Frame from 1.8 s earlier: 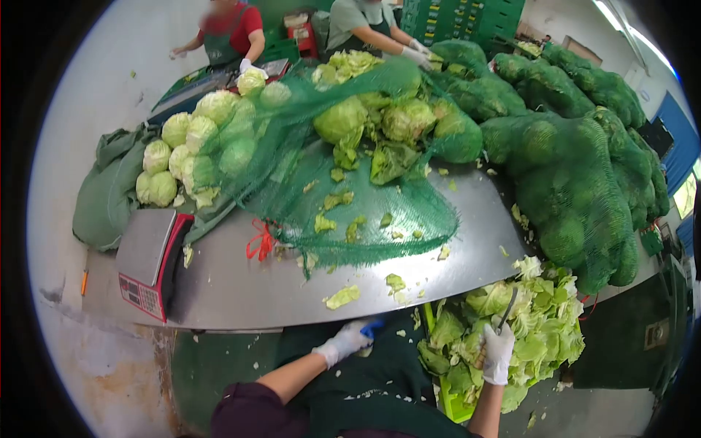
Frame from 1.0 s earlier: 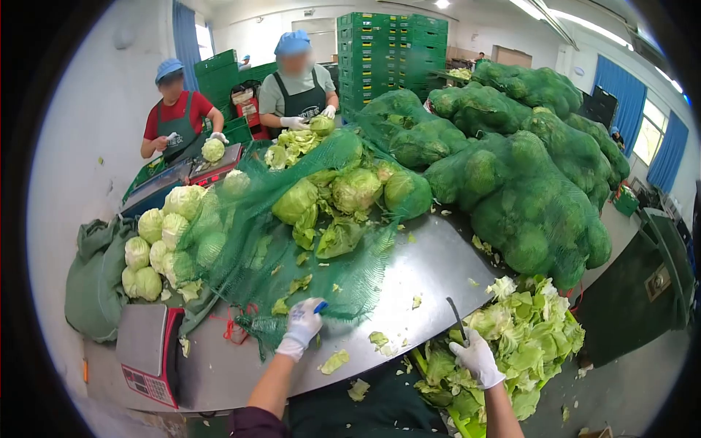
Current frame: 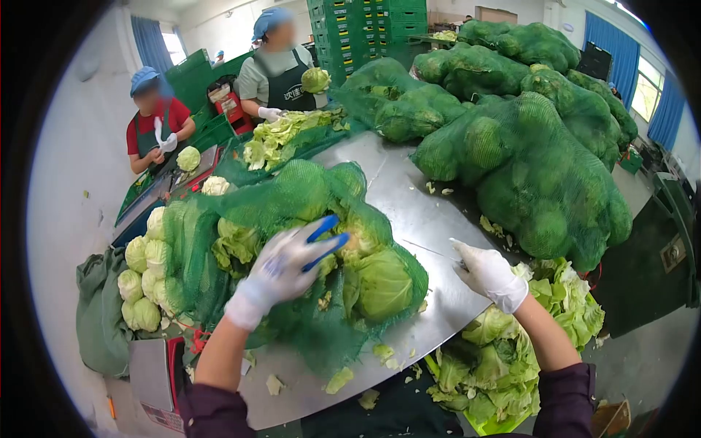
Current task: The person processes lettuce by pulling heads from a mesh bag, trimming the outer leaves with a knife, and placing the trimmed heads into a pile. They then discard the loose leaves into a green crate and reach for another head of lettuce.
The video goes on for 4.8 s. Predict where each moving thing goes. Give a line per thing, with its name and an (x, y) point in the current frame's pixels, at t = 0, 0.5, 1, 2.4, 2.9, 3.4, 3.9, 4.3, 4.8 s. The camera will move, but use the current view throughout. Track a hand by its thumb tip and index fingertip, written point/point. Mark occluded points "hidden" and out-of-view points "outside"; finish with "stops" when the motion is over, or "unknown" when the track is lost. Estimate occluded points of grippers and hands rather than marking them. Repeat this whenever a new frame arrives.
knife: (438, 254) (401, 235) (447, 182) (410, 169) (404, 315) (455, 329) (449, 347) (443, 331) (436, 314)
open green mesh bag of lettuce: (296, 263) (292, 255) (308, 241) (308, 275) (284, 297) stops
lettuce head: (383, 285) (383, 285) (383, 285) (383, 285) (383, 285) (405, 331) (418, 334) (385, 295) (403, 312)
left hand: (317, 265)/(343, 236) (356, 213)/(375, 209) (350, 171)/(362, 141) (275, 210)/(280, 191) (256, 376)/(251, 349) (412, 352)/(401, 313) (436, 343)/(430, 314) (386, 267)/(384, 253) (412, 300)/(405, 279)
right hand: (458, 266)/(455, 240) (412, 244)/(413, 239) (459, 189)/(459, 189) (417, 196)/(419, 192) (400, 337)/(406, 306) (455, 347)/(462, 323) (457, 352)/(459, 351) (427, 314)/(428, 310) (429, 330)/(424, 335)

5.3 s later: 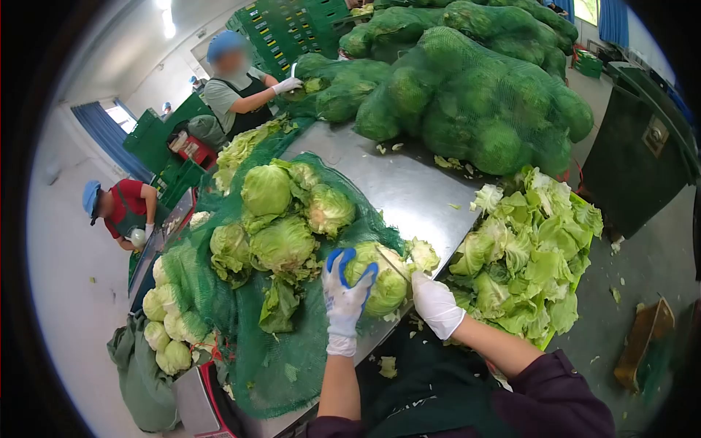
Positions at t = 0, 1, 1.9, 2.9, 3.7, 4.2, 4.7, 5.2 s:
knife: (395, 266) (397, 248) (398, 211) (398, 242) (400, 254) (400, 241) (382, 217) (406, 236)
lettuce head: (375, 279) (358, 282) (382, 260) (370, 271) (357, 282) (351, 285) (365, 273) (373, 264)
left hand: (374, 271)/(351, 253) (326, 293)/(307, 267) (387, 257)/(357, 236) (357, 258)/(344, 244) (339, 286)/(316, 266) (323, 285)/(313, 270) (354, 293)/(328, 276) (380, 259)/(354, 242)
right hand: (418, 288)/(419, 283) (382, 276)/(387, 269) (402, 219)/(410, 218) (383, 257)/(401, 250) (394, 268)/(401, 264) (395, 248)/(405, 251) (376, 243)/(383, 239) (401, 249)/(416, 246)

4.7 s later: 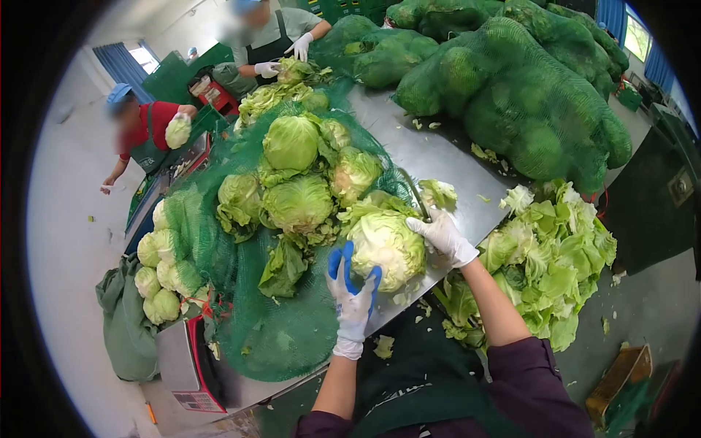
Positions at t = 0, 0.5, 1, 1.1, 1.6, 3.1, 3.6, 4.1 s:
knife: (415, 195) (436, 220) (476, 213) (469, 207) (444, 186) (429, 210) hidden hidden
lettuce head: (383, 250) (395, 240) (394, 242) (398, 238) (386, 248) (396, 246) (398, 245) (401, 251)
left hand: (372, 270)/(348, 247) (408, 240)/(384, 216) (391, 244)/(367, 221) (403, 243)/(379, 220) (379, 266)/(362, 229) (394, 234)/(377, 211) (392, 239)/(378, 213) (400, 258)/(379, 225)
right hand: (406, 221)/(410, 218) (429, 232)/(443, 233) (441, 223)/(469, 212) (409, 236)/(431, 217) (445, 203)/(463, 192) (418, 229)/(432, 203) (398, 209)/(421, 214) (410, 199)/(427, 190)

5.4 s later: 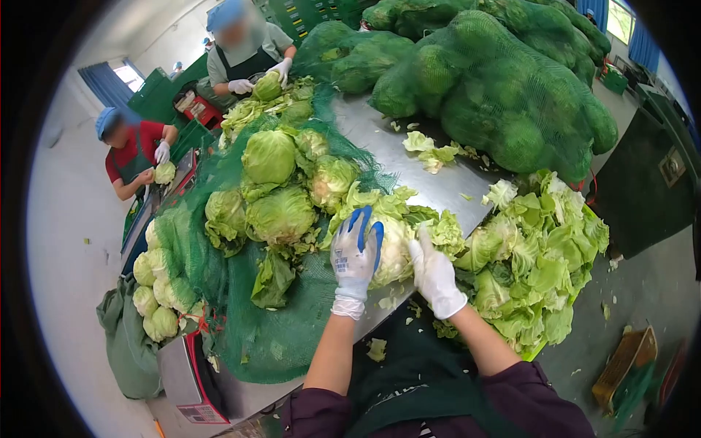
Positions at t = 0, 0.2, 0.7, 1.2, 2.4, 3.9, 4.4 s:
knife: hidden hidden (415, 220) hidden hidden (390, 221) (392, 212)
lettuce head: (381, 250) (381, 250) (376, 254) (383, 255) (370, 265) (359, 279) (363, 273)
left hand: (379, 230)/(368, 210) (380, 227)/(368, 210) (359, 241)/(352, 223) (365, 239)/(360, 222) (371, 251)/(345, 225) (372, 292)/(328, 264) (382, 287)/(335, 259)
right hand: (407, 245)/(426, 226) (403, 243)/(423, 231) (393, 250)/(422, 231) (430, 235)/(444, 232) (392, 260)/(411, 234) (397, 242)/(405, 214) (408, 230)/(416, 217)

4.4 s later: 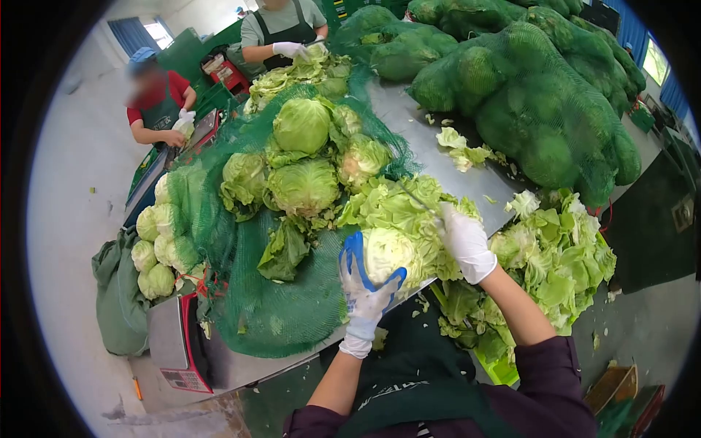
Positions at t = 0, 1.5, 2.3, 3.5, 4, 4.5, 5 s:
knife: (421, 201) (458, 213) (400, 205) (404, 218) (404, 221) (404, 221) (374, 232)
lettuce head: (386, 257) (370, 255) (322, 256) (160, 275) (146, 245) (148, 229) (148, 229)
left hand: (402, 274)/(359, 239) (361, 246)/(345, 220) (288, 264)/(294, 240) (142, 298)/(149, 269) (128, 257)/(135, 255) (146, 248)/(139, 249) (216, 209)/(213, 188)
right hand: (435, 222)/(444, 210) (433, 236)/(440, 236) (397, 221)/(406, 223) (400, 237)/(402, 227) (398, 238)/(402, 230) (399, 238)/(402, 230) (384, 253)/(392, 228)

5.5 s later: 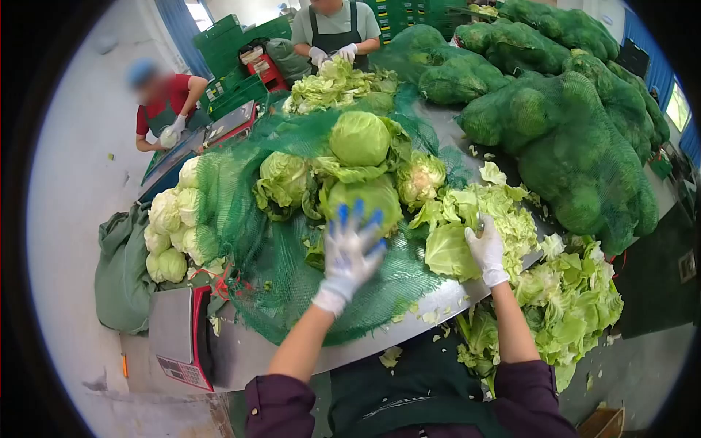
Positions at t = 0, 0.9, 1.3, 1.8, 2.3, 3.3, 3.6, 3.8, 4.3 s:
knife: (479, 217) (429, 211) (428, 174) (397, 238) (398, 219) (439, 288) (425, 287) (413, 278) (424, 271)
lettuce head: (363, 204) (370, 253) (347, 272) (369, 256) (348, 265) (398, 279) (398, 282) (387, 276) (386, 270)
left hand: (382, 245)/(378, 214) (346, 284)/(330, 263) (339, 278)/(319, 247) (375, 250)/(358, 220) (337, 259)/(320, 237) (429, 309)/(410, 261) (430, 308)/(411, 263) (406, 276)/(389, 232) (402, 256)/(383, 228)
right hand: (463, 233)/(475, 217) (414, 236)/(415, 230) (404, 208)/(406, 210) (380, 281)/(422, 235) (389, 227)/(395, 229) (437, 304)/(445, 291) (429, 316)/(434, 309) (424, 304)/(427, 300) (428, 284)/(428, 284)

